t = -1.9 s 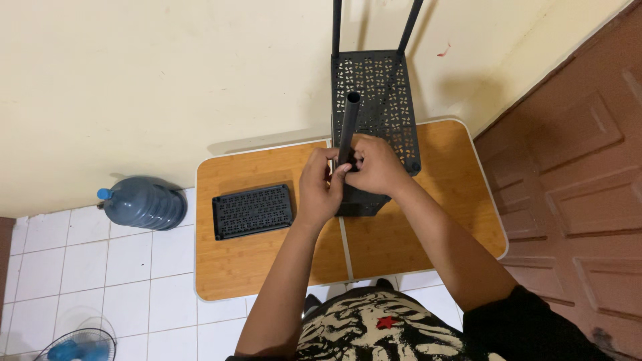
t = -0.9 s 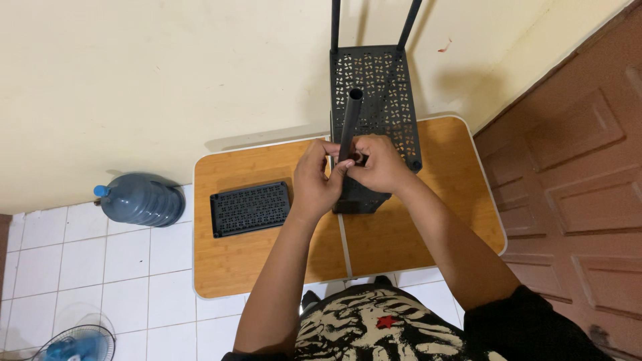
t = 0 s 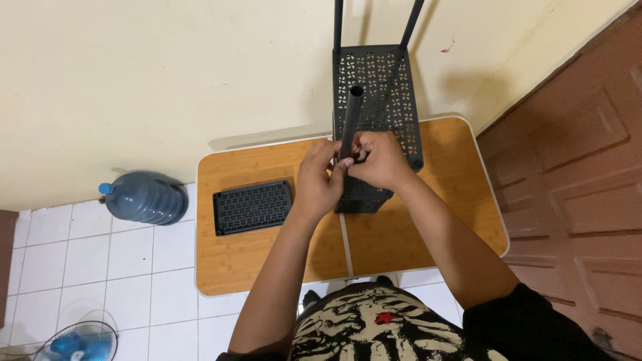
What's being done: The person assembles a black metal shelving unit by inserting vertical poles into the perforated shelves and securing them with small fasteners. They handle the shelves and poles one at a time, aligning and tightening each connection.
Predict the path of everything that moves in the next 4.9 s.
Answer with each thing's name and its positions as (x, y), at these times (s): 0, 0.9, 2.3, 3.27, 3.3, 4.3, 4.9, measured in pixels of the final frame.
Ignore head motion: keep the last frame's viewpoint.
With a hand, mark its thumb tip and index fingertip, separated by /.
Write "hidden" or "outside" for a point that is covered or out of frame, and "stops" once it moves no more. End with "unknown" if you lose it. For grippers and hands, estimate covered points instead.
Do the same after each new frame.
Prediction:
right hand: (345, 164)/(351, 157) (341, 165)/(345, 157) (343, 165)/(346, 157) (344, 164)/(339, 154) (344, 164)/(339, 153) (343, 162)/(349, 154) (342, 165)/(352, 157)

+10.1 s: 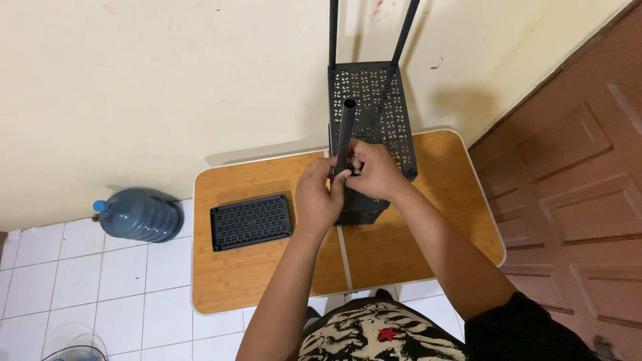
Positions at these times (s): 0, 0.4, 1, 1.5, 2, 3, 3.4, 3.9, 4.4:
right hand: (343, 176)/(342, 161) (339, 177)/(343, 162) (339, 177)/(344, 164) (339, 177)/(344, 163) (341, 177)/(341, 163) (343, 175)/(340, 161) (341, 173)/(340, 148) (340, 177)/(343, 145) (340, 177)/(346, 158)

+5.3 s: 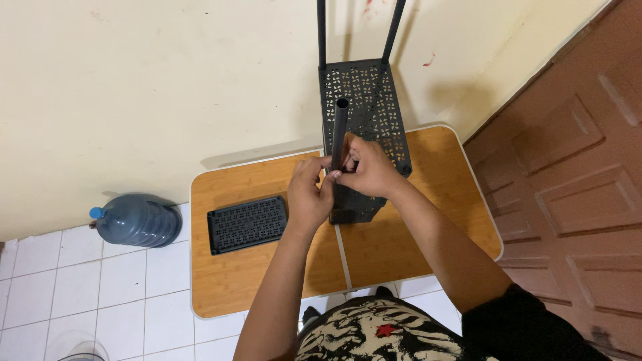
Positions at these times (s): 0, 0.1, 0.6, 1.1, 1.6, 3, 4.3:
right hand: (331, 177)/(340, 157) (331, 176)/(338, 157) (331, 176)/(335, 156) (332, 176)/(332, 158) (332, 177)/(336, 147) (335, 175)/(327, 165) (334, 177)/(345, 169)

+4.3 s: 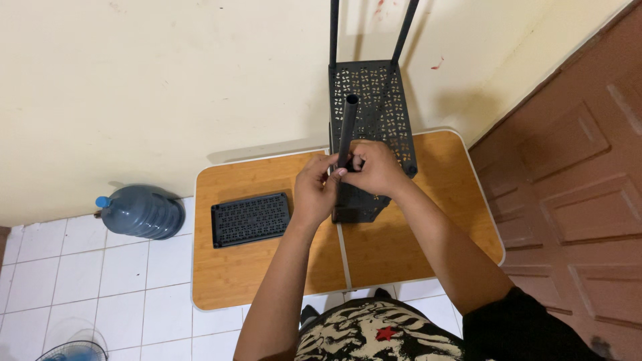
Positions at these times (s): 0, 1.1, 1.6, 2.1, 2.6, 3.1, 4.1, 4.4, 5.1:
left hand: (345, 170)/(345, 153) (347, 170)/(340, 156) (351, 170)/(340, 156) (349, 170)/(340, 155) (347, 168)/(339, 158) (342, 173)/(343, 158) (342, 174)/(342, 162) stops
right hand: (340, 175)/(351, 168) (340, 173)/(341, 146) (340, 172)/(342, 155) (343, 174)/(340, 151) (343, 174)/(343, 152) (338, 177)/(348, 155) (338, 178)/(344, 156) (340, 178)/(345, 156) (340, 178)/(338, 150)

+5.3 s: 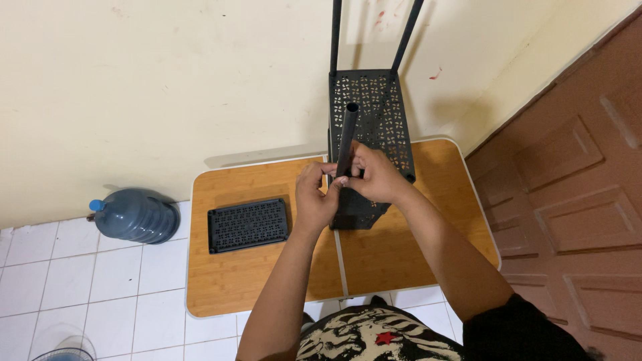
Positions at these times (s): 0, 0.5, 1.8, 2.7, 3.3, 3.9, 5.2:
right hand: (340, 182)/(338, 154) (339, 182)/(338, 162) (338, 183)/(347, 162) (341, 182)/(345, 165) (335, 185)/(347, 160) (337, 183)/(351, 165) (339, 179)/(345, 172)

